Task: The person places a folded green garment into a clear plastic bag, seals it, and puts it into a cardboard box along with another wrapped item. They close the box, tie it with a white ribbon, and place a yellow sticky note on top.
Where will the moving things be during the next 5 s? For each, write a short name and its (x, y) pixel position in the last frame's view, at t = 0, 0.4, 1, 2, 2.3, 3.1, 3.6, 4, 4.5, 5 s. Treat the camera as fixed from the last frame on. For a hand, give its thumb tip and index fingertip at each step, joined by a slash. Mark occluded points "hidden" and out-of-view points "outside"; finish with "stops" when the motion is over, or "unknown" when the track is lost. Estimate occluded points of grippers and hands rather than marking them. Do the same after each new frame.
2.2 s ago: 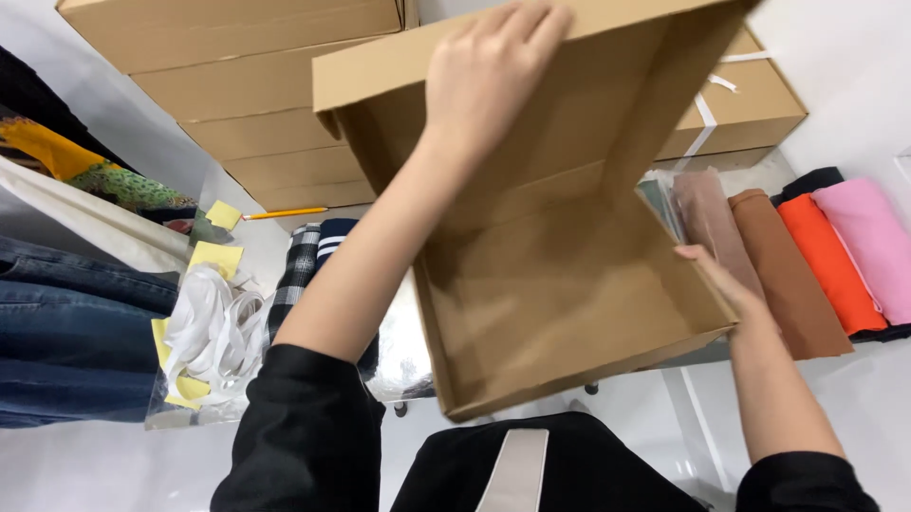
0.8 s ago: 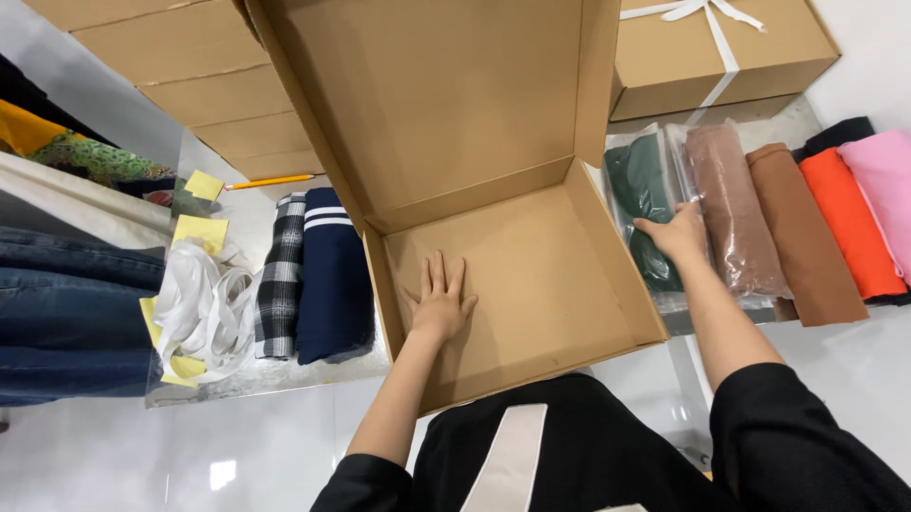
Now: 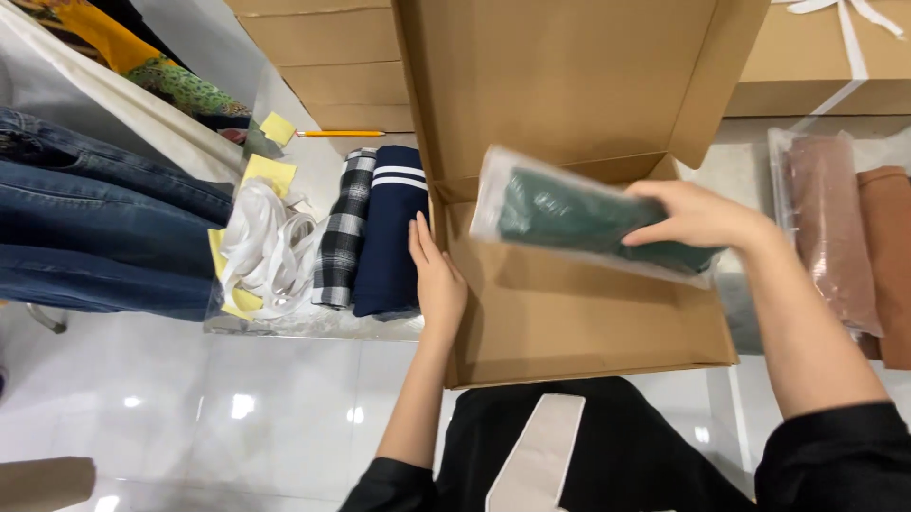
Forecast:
cardboard mailer box: (569, 206) (575, 201) (559, 192) (576, 193) (578, 196) (586, 188) (621, 177) (628, 260) (638, 301) (629, 313)
green garment in clear bag: (595, 220) (570, 219) (570, 219) (570, 219) (570, 219) (570, 219) (570, 219) hidden hidden hidden
pinkish-brown garment in clear bag: (828, 228) (828, 228) (806, 237) (883, 177) (722, 170) (580, 289) (580, 289) (580, 289) hidden hidden
left hand: (441, 256)/(418, 217) (441, 269)/(424, 214) (443, 254)/(446, 203) (450, 248)/(443, 202) (445, 237)/(439, 205) (450, 231)/(444, 210) (464, 216)/(460, 193) (448, 221)/(437, 198) (454, 309)/(461, 280) (499, 409)/(465, 372)
right hand: (626, 242)/(619, 217) (624, 173)/(626, 143) (776, 266)/(847, 269) (869, 197)/(902, 176) (721, 252)/(721, 193) (811, 87)/(798, 66) (780, 152)/(764, 142) (810, 275)/(809, 233) (863, 395)/(809, 380) (742, 443)/(701, 434)

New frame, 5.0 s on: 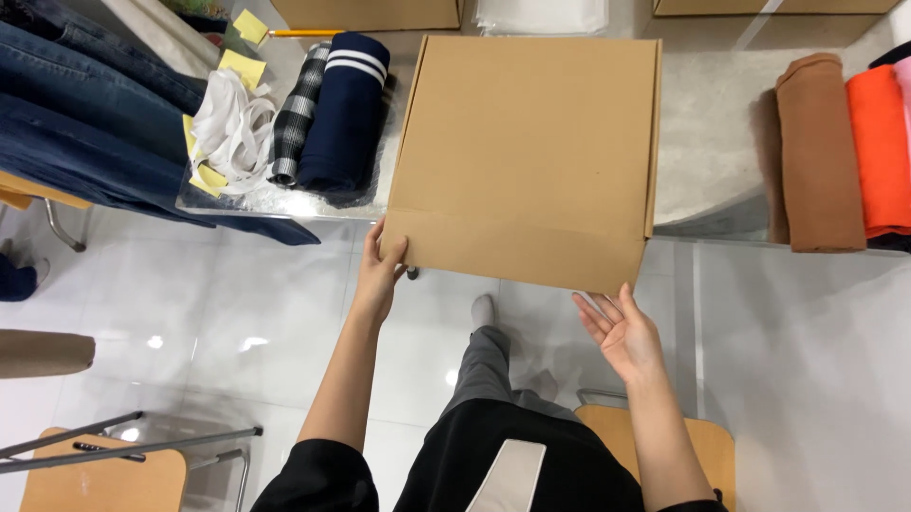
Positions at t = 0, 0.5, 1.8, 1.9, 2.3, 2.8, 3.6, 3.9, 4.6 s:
cardboard mailer box: (530, 159) (525, 159) (528, 162) (529, 166) (547, 110) (582, 44) outside outside (564, 123)
left hand: (407, 239)/(384, 215) (371, 203)/(394, 204) (396, 192)/(390, 182) (387, 181)/(392, 180) (333, 98)/(376, 85) outside outside outside (412, 80)/(424, 77)
right hand: (628, 284)/(599, 284) (650, 236)/(656, 228) (622, 212)/(634, 212) (642, 200)/(635, 203) (789, 88)/(704, 79) outside outside outside (662, 70)/(661, 70)

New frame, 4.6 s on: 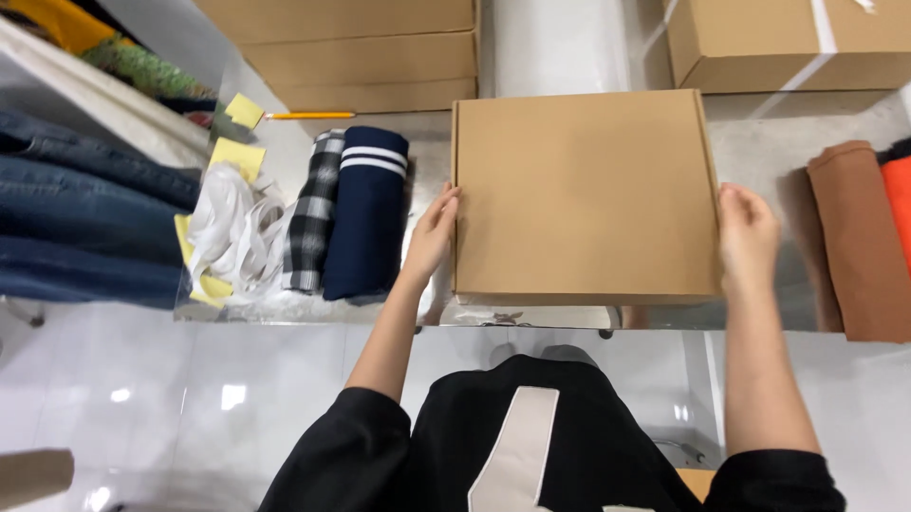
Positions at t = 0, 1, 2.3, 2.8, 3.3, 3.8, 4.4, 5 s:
cardboard mailer box: (584, 196) (501, 268) stops
long white ribbon: hidden (234, 271) outside outside outside outside outside outside
left hand: (454, 202)/(462, 191) (263, 276)/(259, 279) outside outside outside outside outside outside
right hand: (727, 191)/(722, 187) (417, 227)/(420, 219) outside outside outside outside outside outside

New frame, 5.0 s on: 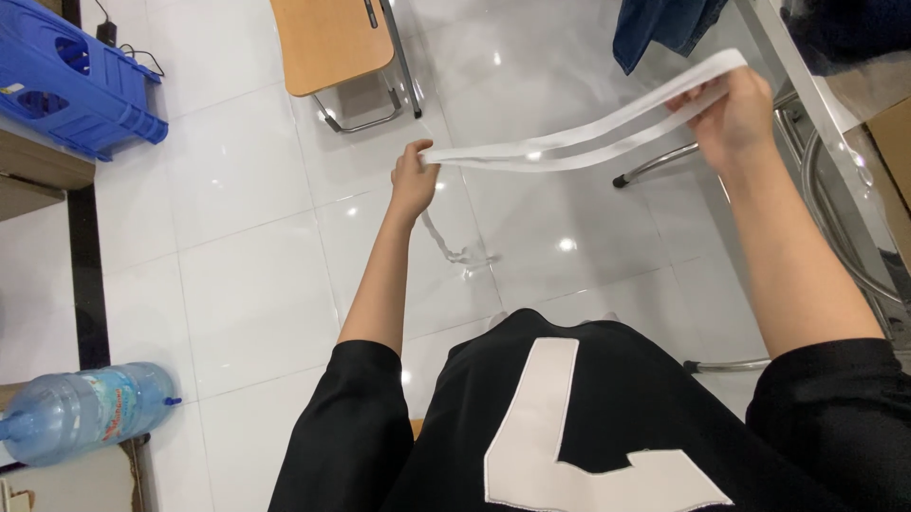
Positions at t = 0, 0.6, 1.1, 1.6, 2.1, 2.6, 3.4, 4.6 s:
cardboard mailer box: (894, 156) (894, 156) (894, 156) (894, 156) (894, 156) (894, 156) outside outside
long white ribbon: (569, 145) (551, 134) (825, 159) outside outside outside outside outside
left hand: (426, 168)/(434, 141) (543, 126)/(515, 156) (735, 118)/(704, 131) outside outside outside outside outside
right hand: (707, 74)/(701, 82) (552, 146)/(562, 127) outside outside outside outside outside outside

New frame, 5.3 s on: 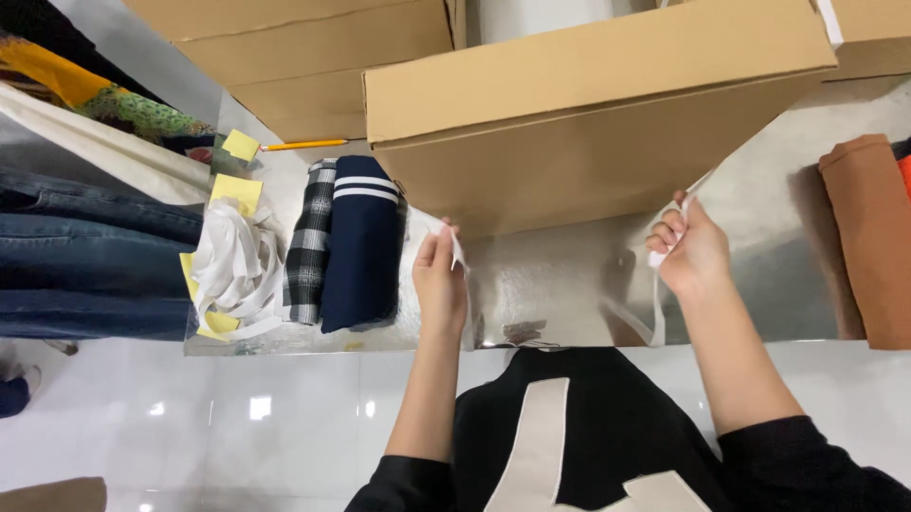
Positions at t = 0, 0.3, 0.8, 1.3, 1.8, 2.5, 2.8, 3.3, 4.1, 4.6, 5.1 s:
cardboard mailer box: (584, 121) (596, 134) (596, 134) (596, 134) (596, 134) (596, 134) (596, 134) (596, 134) (596, 134) (596, 134) (588, 126)
long white ribbon: (662, 256) (486, 232) (580, 228) (585, 233) (592, 232) (570, 203) (568, 201) (556, 204) (555, 220) (580, 222) (567, 208)
left hand: (449, 230)/(448, 220) (517, 228)/(537, 210) (604, 207)/(628, 236) (581, 204)/(612, 227) (583, 261)/(585, 247) unknown
right hand: (682, 198)/(680, 199) (592, 240)/(604, 232) (560, 264)/(560, 251) (595, 247)/(605, 261) (610, 224)/(626, 236) (578, 222)/(587, 236) (574, 220)/(573, 229) (566, 219)/(579, 236) (575, 230)/(574, 235) (592, 238)/(582, 246) (562, 236)/(551, 252)

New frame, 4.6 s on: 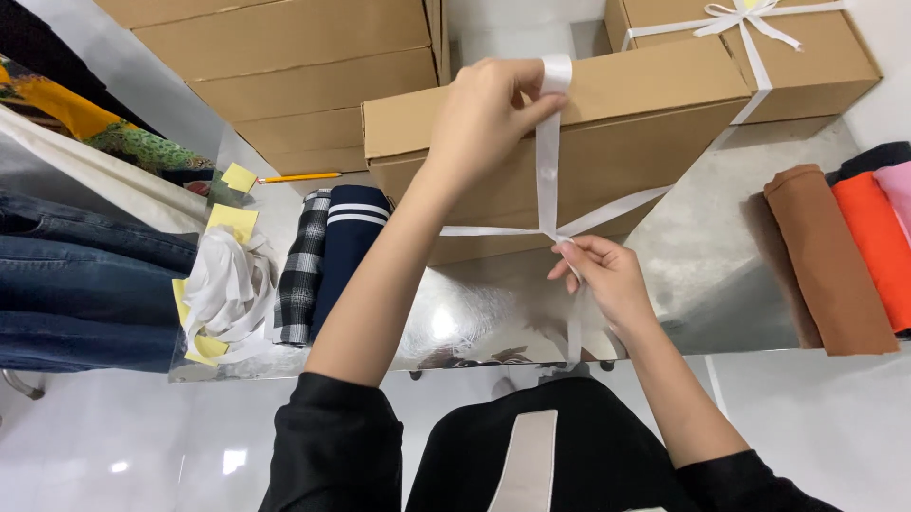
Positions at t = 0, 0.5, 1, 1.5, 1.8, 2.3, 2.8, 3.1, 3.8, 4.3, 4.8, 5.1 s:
cardboard mailer box: (562, 149) (552, 143) (555, 135) (558, 136) (566, 149) (599, 159) (615, 182) (615, 252) (580, 251) stops
long white ribbon: (549, 228) (539, 219) (534, 206) (535, 208) (535, 218) (554, 234) (530, 258) (613, 153) (569, 211) (580, 254) (596, 270) (592, 257)
left hand: (562, 101)/(518, 114) (545, 93)/(526, 100) (539, 79)/(519, 80) (554, 83)/(534, 69) (577, 178)/(545, 93) (566, 189)/(576, 90) (513, 221)/(546, 87) (541, 300)/(572, 154) (561, 304)/(587, 286) (583, 339)/(592, 324) (567, 340)/(580, 314) (564, 335)/(587, 308)
right hand: (562, 245)/(554, 254) (537, 248)/(528, 264) (526, 231)/(519, 242) (522, 232)/(515, 244) (523, 234)/(516, 248) (548, 267)/(538, 268) (603, 212)/(600, 213) (628, 119)/(627, 126) (698, 5)/(705, 54) (686, 185)/(682, 182) (624, 460)/(607, 450) (590, 484)/(579, 469)

